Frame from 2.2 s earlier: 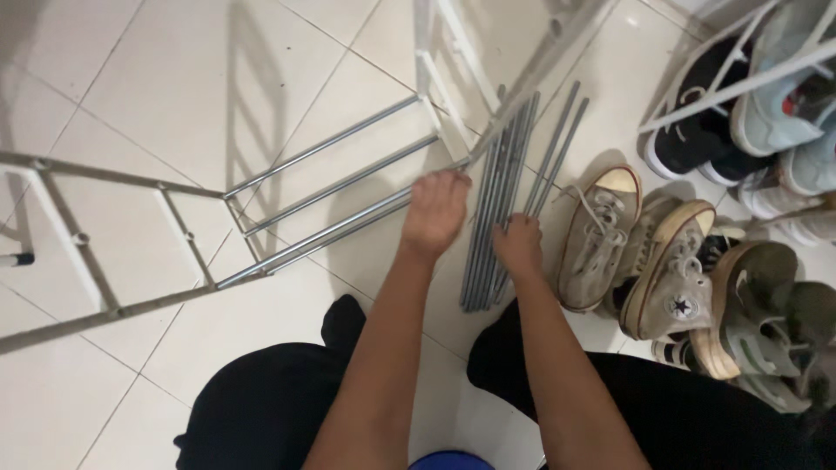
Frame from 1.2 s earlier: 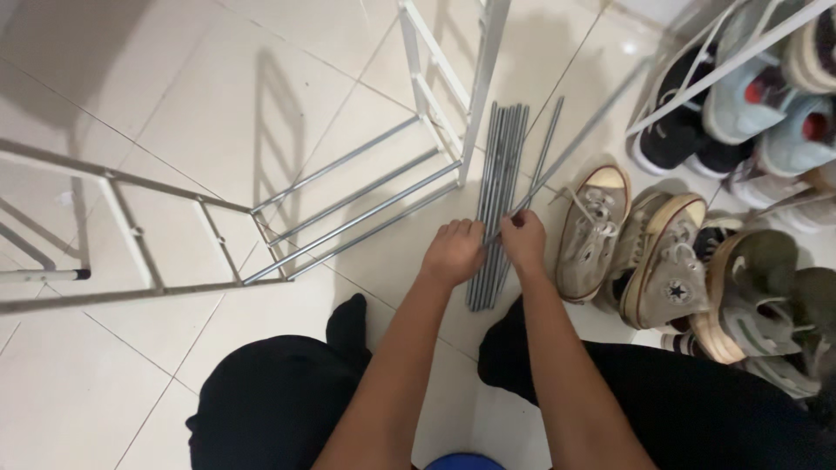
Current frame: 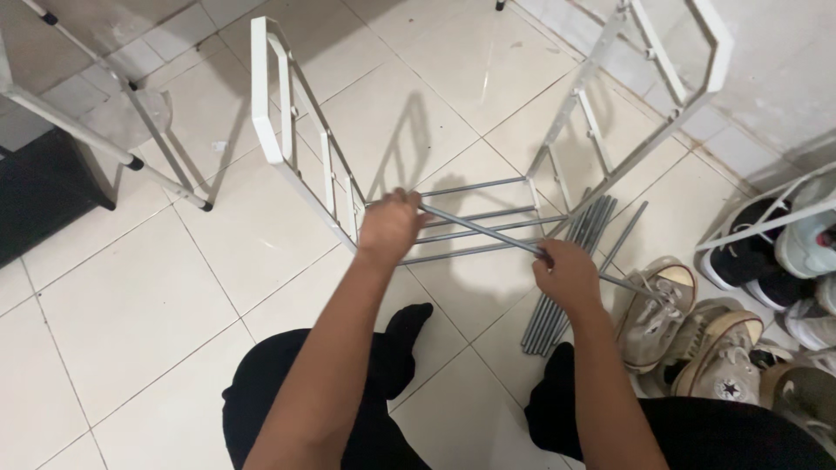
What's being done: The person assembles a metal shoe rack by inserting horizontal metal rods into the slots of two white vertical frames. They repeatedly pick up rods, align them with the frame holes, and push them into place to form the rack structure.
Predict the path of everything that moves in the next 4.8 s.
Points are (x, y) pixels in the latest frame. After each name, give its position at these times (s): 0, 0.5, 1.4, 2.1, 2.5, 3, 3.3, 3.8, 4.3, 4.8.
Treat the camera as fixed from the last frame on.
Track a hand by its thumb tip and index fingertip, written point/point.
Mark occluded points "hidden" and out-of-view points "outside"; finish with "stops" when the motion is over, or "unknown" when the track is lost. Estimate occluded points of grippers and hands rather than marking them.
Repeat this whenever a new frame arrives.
shoe rack with white side frames: (451, 219) (456, 221) (450, 233) (464, 264) (466, 267) (463, 270) (463, 271) (469, 271) stops
gray metal rod: (529, 248) (554, 270) (544, 281) (489, 256) (477, 250) (473, 263) (476, 248) (476, 245) (479, 249) (478, 252)
left hand: (429, 217)/(410, 206) (400, 233)/(396, 211) (351, 234)/(342, 228) (349, 227)/(350, 231) (351, 225)/(348, 228) (342, 216)/(356, 237) (341, 215)/(358, 240) (349, 221)/(352, 233) (349, 221)/(352, 230) (354, 232)/(348, 227)
right hand: (538, 260)/(539, 246) (489, 243)/(492, 225) (464, 245)/(473, 242) (396, 235)/(393, 227) (396, 235)/(394, 225) (390, 240)/(398, 234) (389, 231)/(391, 233) (377, 228)/(385, 226) stops

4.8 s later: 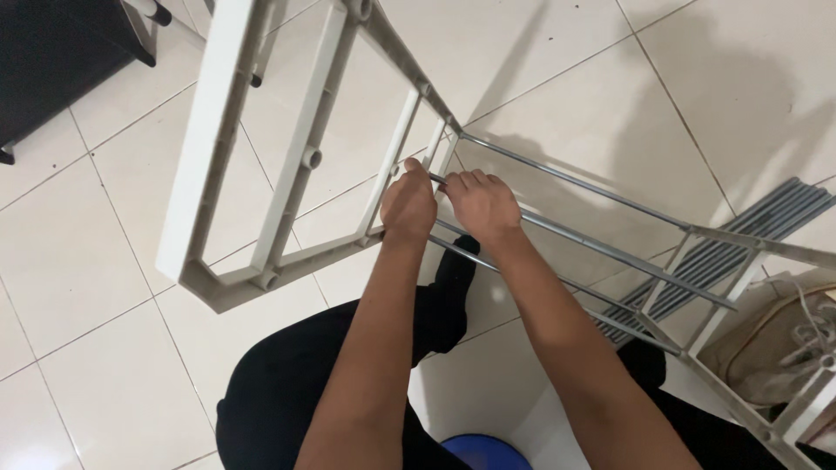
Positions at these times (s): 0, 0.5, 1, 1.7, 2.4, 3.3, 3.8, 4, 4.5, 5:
shoe rack with white side frames: (551, 238) (551, 241) (552, 236) (554, 233) (553, 231) (547, 220) (535, 214) (535, 209) (535, 212) (523, 228)
gray metal rod: (579, 239) (576, 243) (578, 233) (581, 238) (583, 226) (578, 214) (547, 201) (545, 196) (536, 201) (531, 216)
left hand: (418, 183)/(412, 173) (420, 192)/(410, 175) (419, 183)/(411, 176) (413, 174)/(412, 180) (413, 178)/(406, 176) (413, 179)/(404, 168) (546, 195)/(547, 156) (654, 240)/(674, 211) (688, 233)/(668, 229) (702, 236)/(653, 235)
right hand: (444, 188)/(456, 189) (445, 193)/(459, 190) (442, 180)/(457, 191) (448, 178)/(462, 202) (450, 186)/(459, 194) (489, 194)/(502, 188) (696, 234)/(718, 237) (701, 230)/(698, 239) (710, 222)/(692, 232) (710, 224)/(693, 229)

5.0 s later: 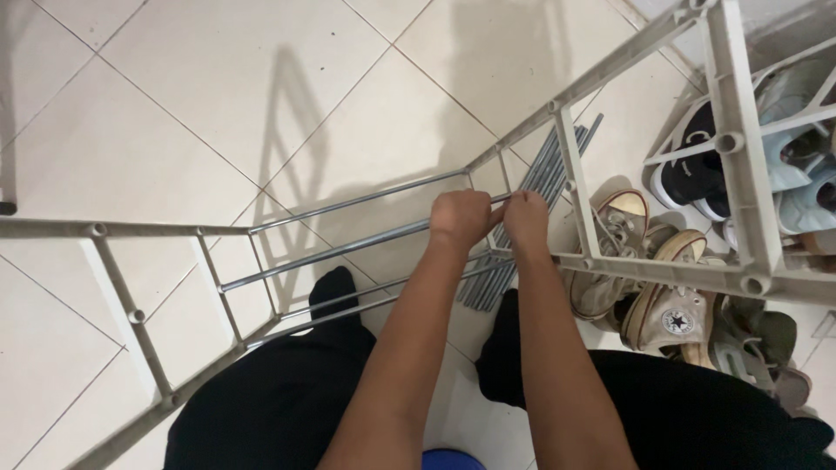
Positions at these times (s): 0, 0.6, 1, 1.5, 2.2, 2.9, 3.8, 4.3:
shoe rack with white side frames: (372, 252) (371, 254) (371, 257) (368, 260) (369, 257) (370, 246) (353, 216) (363, 207)
gray metal rod: (368, 243) (367, 244) (367, 247) (363, 249) (364, 248) (362, 240) (342, 206) (353, 193)
left hand: (510, 208)/(477, 219) (501, 198)/(491, 190) (505, 198)/(489, 199) (498, 199)/(484, 207) (491, 204)/(485, 205) (450, 212)/(428, 215) (430, 181)/(408, 182) (441, 202)/(416, 161)
right hand: (519, 190)/(511, 198) (516, 190)/(514, 185) (520, 188)/(515, 192) (516, 186)/(512, 187) (514, 185)/(513, 185) (471, 185)/(505, 192) (449, 172)/(487, 139) (443, 229)/(451, 207)

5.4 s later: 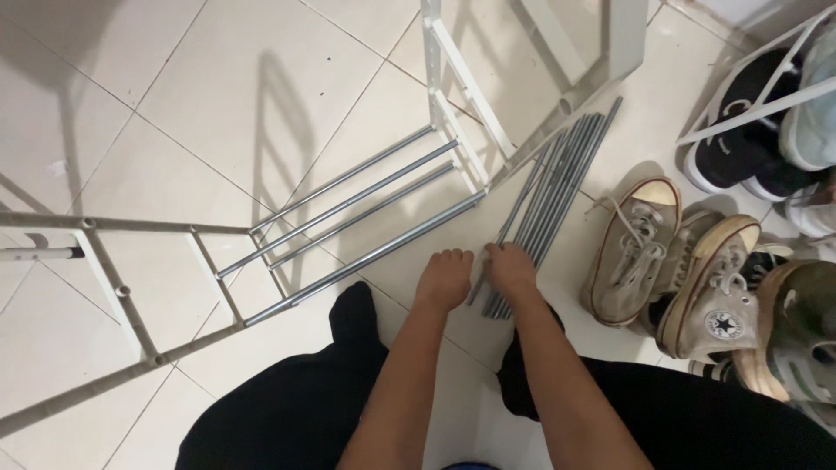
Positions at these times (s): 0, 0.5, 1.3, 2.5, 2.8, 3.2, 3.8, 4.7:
shoe rack with white side frames: (355, 219) (355, 219) (355, 219) (356, 224) (365, 232) (381, 243) (378, 256) (383, 258)
gray metal rod: (509, 219) (531, 190) (474, 112) (465, 266) (456, 281) (464, 312) (369, 296) (353, 247)
left hand: (462, 275)/(464, 264) (470, 267)/(473, 253) (312, 290)/(200, 222) (241, 306)/(227, 284) (246, 339)/(225, 312) (248, 304)/(181, 285) (177, 286)/(205, 281) (183, 270)/(208, 268)
right hand: (491, 262)/(490, 249) (511, 226)/(533, 210) (570, 284)/(588, 264) (389, 265)/(387, 245) (397, 282)/(394, 272) (410, 310)/(408, 300) (302, 292)/(335, 264) (270, 263)/(267, 247)

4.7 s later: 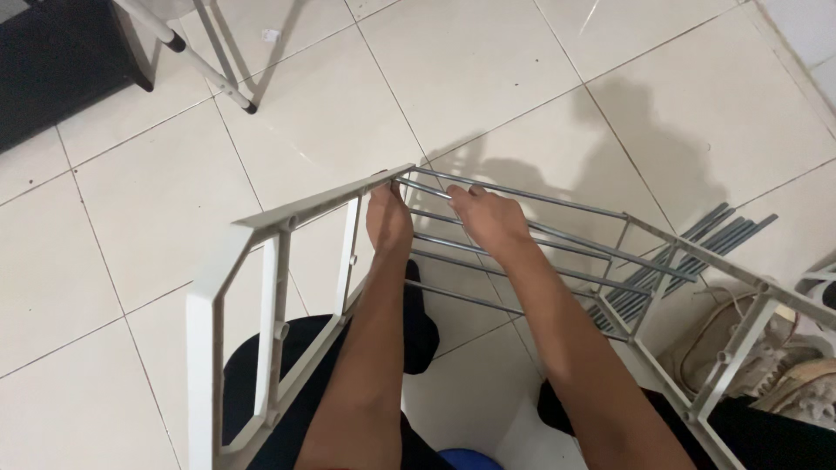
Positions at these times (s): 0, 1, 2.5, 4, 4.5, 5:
left hand: (386, 176)/(394, 185) (391, 185)/(386, 188) (390, 189)/(388, 196) (395, 191)/(392, 202) (400, 190)/(393, 193) (399, 193)/(392, 180)
right hand: (456, 207)/(454, 192) (444, 195)/(463, 193) (424, 201)/(435, 193) (413, 190)/(420, 182) (412, 185)/(426, 180) (416, 182)/(427, 186)

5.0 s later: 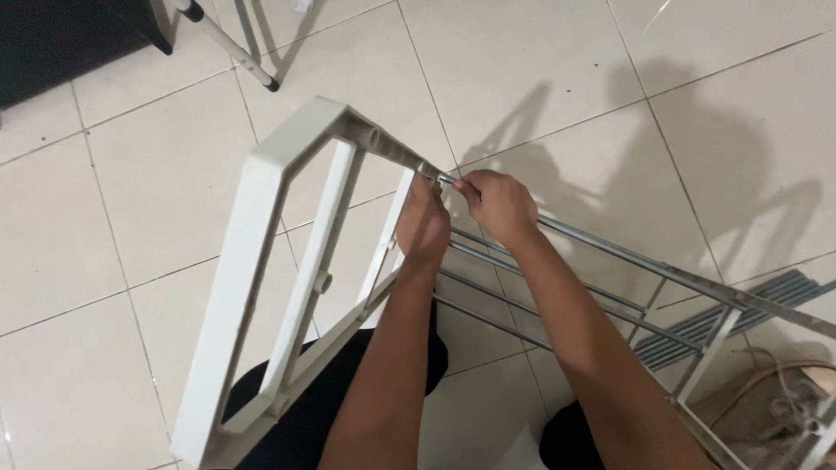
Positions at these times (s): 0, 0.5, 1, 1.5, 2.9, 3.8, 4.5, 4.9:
gray metal rod: (581, 238) (577, 237) (575, 233) (571, 227) (570, 227) (557, 230) (550, 225) (537, 223)
left hand: (435, 192)/(430, 177) (433, 188)/(428, 181) (431, 186)/(424, 184) (428, 187)/(422, 185) (434, 182)/(426, 178) (450, 225)/(410, 189) (684, 290)/(702, 270) (702, 286)/(676, 272)
right hand: (456, 183)/(465, 187) (474, 197)/(488, 192) (471, 191)/(489, 192) (523, 209)/(537, 214) (513, 207)/(515, 208) (726, 280)/(736, 278) stops

